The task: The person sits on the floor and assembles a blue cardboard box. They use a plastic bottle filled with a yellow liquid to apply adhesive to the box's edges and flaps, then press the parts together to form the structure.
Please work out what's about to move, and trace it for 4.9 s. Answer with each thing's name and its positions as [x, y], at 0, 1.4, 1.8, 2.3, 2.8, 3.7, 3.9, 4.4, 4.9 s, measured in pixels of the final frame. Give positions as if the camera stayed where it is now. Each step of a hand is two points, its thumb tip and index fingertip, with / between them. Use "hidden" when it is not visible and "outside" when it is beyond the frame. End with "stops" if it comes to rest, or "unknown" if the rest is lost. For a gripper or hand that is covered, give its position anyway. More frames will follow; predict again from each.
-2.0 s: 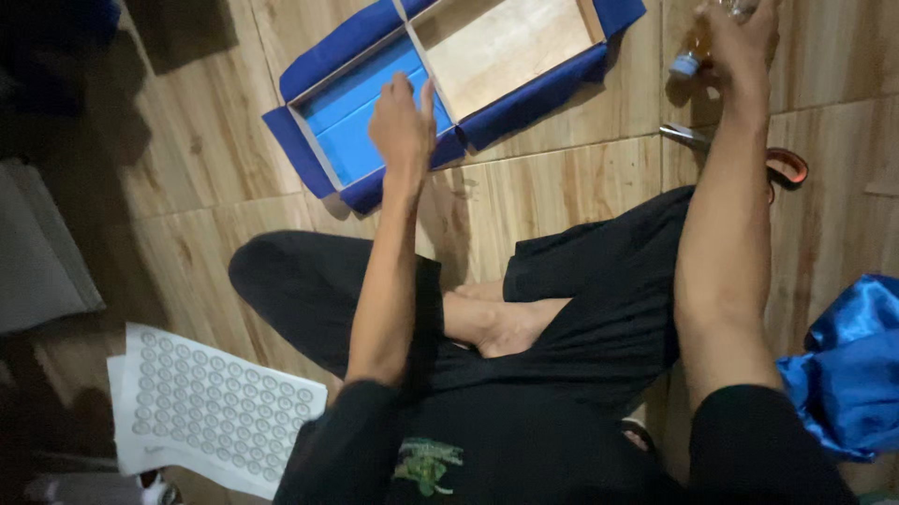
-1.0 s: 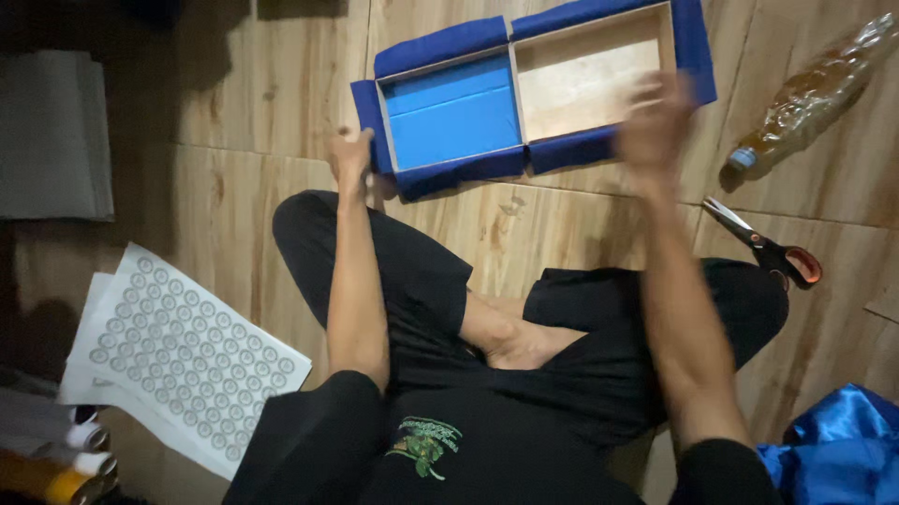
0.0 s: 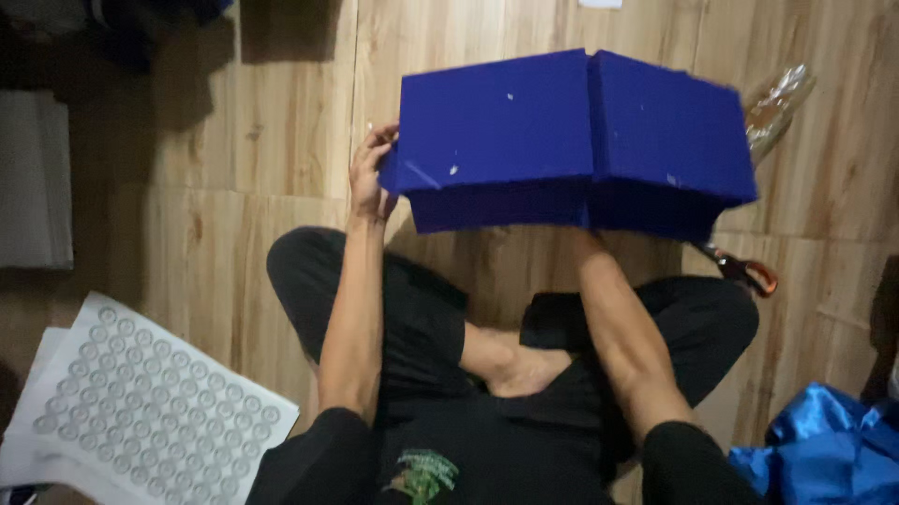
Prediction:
blue fabric-covered hinged box: [576, 140] [535, 188] [554, 156] [501, 189] [502, 190] [495, 188] [496, 183] [542, 172] [561, 145]
left hand: [397, 143]/[404, 118] [389, 148]/[380, 130] [361, 134]/[369, 120] [496, 210]/[495, 169] [480, 190]/[469, 193] [485, 204]/[478, 197] [482, 209]/[474, 197] [524, 197]/[507, 189] [539, 195]/[520, 190]
right hand: [514, 164]/[520, 150] [541, 229]/[581, 164] [597, 170]/[585, 131] [530, 185]/[539, 164] [611, 225]/[672, 173] [664, 171]/[669, 172] [784, 209]/[777, 209] [560, 221]/[579, 225] [564, 214]/[604, 209]

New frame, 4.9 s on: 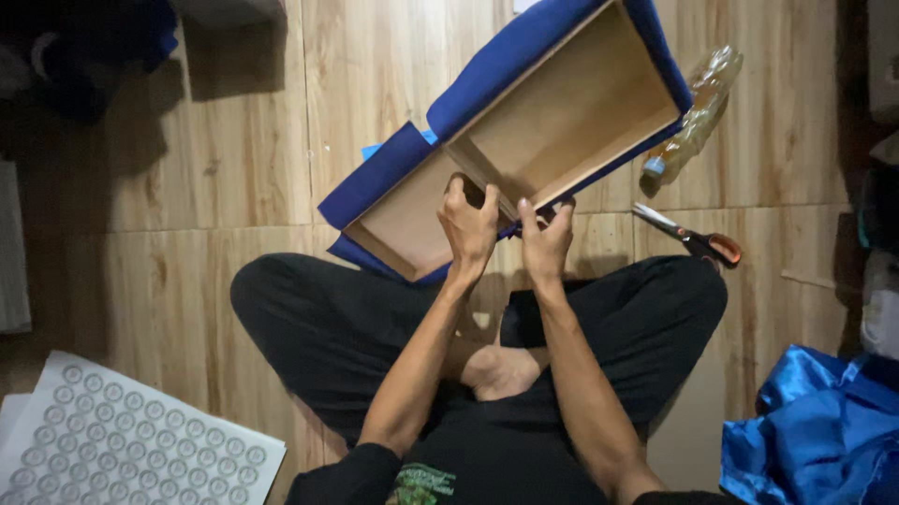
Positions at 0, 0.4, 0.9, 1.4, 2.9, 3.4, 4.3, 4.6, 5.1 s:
blue fabric-covered hinged box: [506, 140] [502, 135] [506, 132] [502, 173] [496, 192] [484, 189] [471, 190] [475, 187] [475, 181]
plastic bottle of yellow glue: [697, 109] [697, 109] [697, 109] [697, 109] [723, 46] [632, 72] [572, 91] [568, 93] [556, 101]
left hand: [493, 192]/[475, 189] [493, 194]/[478, 193] [502, 200]/[486, 206] [489, 154]/[488, 151] [478, 125]/[472, 141] [483, 120]/[477, 135] [473, 127]/[472, 140] [479, 128]/[466, 149] [478, 127]/[474, 144]
right hand: [520, 207]/[560, 199] [530, 214]/[548, 207] [545, 188]/[561, 170] [518, 205]/[527, 193] [693, 96]/[705, 68] [586, 128]/[622, 77] [574, 133]/[604, 93] [582, 128]/[595, 100] [574, 127]/[606, 97]

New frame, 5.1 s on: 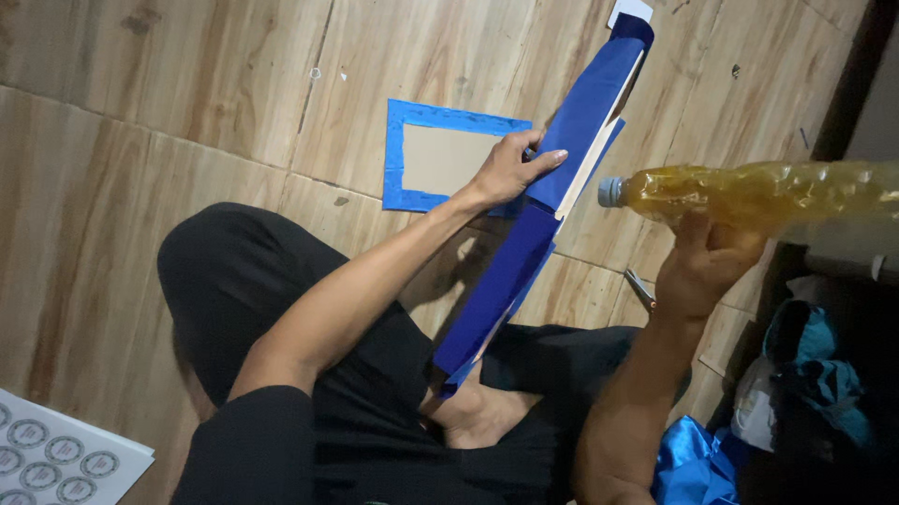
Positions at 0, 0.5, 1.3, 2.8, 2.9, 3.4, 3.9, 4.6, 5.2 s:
plastic bottle of yellow glue: [759, 194] [750, 206] [717, 206] [718, 217] [719, 218] [722, 212] [735, 178] [747, 140] [747, 115]
left hand: [583, 152]/[560, 164] [580, 151]/[562, 165] [579, 151]/[557, 166] [578, 150]/[553, 167] stops
right hand: [705, 209]/[750, 193] [693, 226]/[745, 198] [675, 212]/[691, 196] [656, 216]/[688, 201] [660, 217]/[692, 203] [658, 211]/[686, 196] [671, 181]/[711, 171] [685, 145]/[711, 133] [702, 115]/[733, 105]

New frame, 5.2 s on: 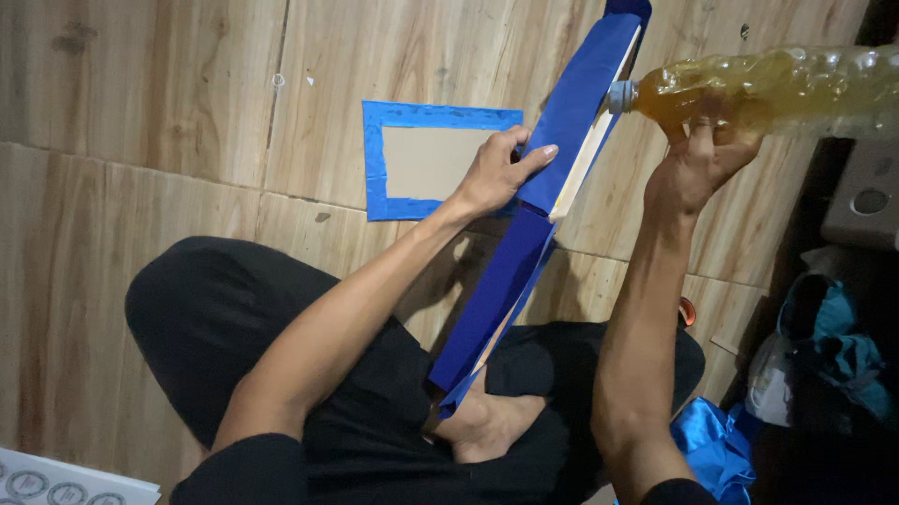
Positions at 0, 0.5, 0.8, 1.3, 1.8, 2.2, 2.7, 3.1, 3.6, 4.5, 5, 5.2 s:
blue fabric-covered hinged box: [541, 208] [541, 209] [542, 209] [540, 209] [540, 212] [539, 211] [537, 212] [528, 219] [541, 195] [566, 250] [539, 230] [549, 242]
plastic bottle of yellow glue: [766, 93] [779, 63] [780, 48] [785, 28] [802, 16] [822, 17] [731, 105] [713, 203] [714, 239] [670, 224] [682, 232] [742, 249]
left hand: [568, 147]/[542, 166] [566, 148]/[533, 167] [565, 148]/[531, 167] [566, 148]/[532, 168] [566, 148]/[533, 167] [569, 146]/[545, 165] [573, 142]/[554, 147] [589, 35]/[567, 72] [614, 28]/[584, 18] [430, 190]/[452, 192] [479, 220]/[460, 228] [502, 238]/[478, 254]
right hand: [713, 96]/[748, 82] [734, 56]/[789, 51] [747, 36]/[783, 27] [767, 5]/[815, 3] outside outside [764, 87]/[726, 86] [746, 198]/[710, 194] [724, 245]/[696, 234] [678, 240]/[653, 223] [696, 249]/[671, 225] [731, 272]/[715, 234]

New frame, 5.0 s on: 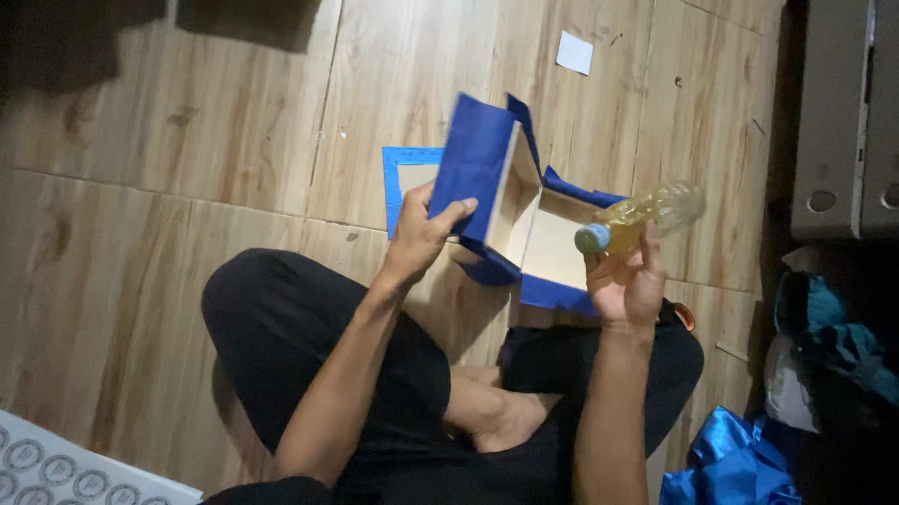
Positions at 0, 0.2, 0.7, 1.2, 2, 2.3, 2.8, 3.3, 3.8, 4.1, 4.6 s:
blue fabric-covered hinged box: [523, 213] [531, 218] [535, 211] [543, 211] stops
plastic bottle of yellow glue: [642, 217] [684, 216] [724, 243] [727, 251] [711, 248] [710, 247] [709, 245] [710, 217] [713, 194] [716, 181] [718, 152]
left hand: [476, 210]/[463, 219] [495, 220]/[478, 234] [510, 232]/[493, 242] stops
right hand: [656, 229]/[633, 214] [679, 234]/[663, 210] [668, 261]/[689, 234] [657, 287]/[694, 238] [650, 264]/[674, 239] [646, 263]/[672, 236] [643, 268]/[668, 235] [650, 229]/[671, 210] [648, 204]/[674, 189] [652, 182]/[675, 174] [655, 154]/[683, 148]

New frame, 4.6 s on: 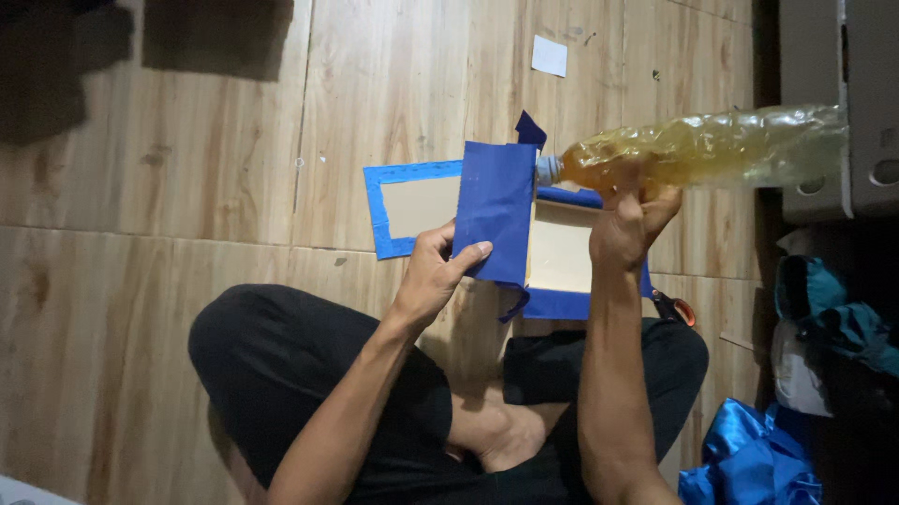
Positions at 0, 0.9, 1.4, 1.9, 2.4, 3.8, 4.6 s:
blue fabric-covered hinged box: [531, 229] [539, 233] [543, 235] [539, 245] [535, 253] [520, 163] [522, 154]
plastic bottle of yellow glue: [695, 151] [693, 133] [677, 155] [603, 211] [629, 241] [673, 235] [659, 253]
left hand: [495, 253]/[481, 265] [496, 254]/[481, 267] [493, 255]/[478, 267] [436, 209]/[458, 221] [464, 130]/[478, 188] [505, 219]/[500, 212] [514, 207]/[505, 220]
right hand: [633, 158]/[660, 149] [627, 148]/[654, 135] [639, 154]/[651, 152] [617, 207]/[597, 207] [643, 243]/[622, 241] [645, 257]/[645, 231] [611, 279]/[631, 253]

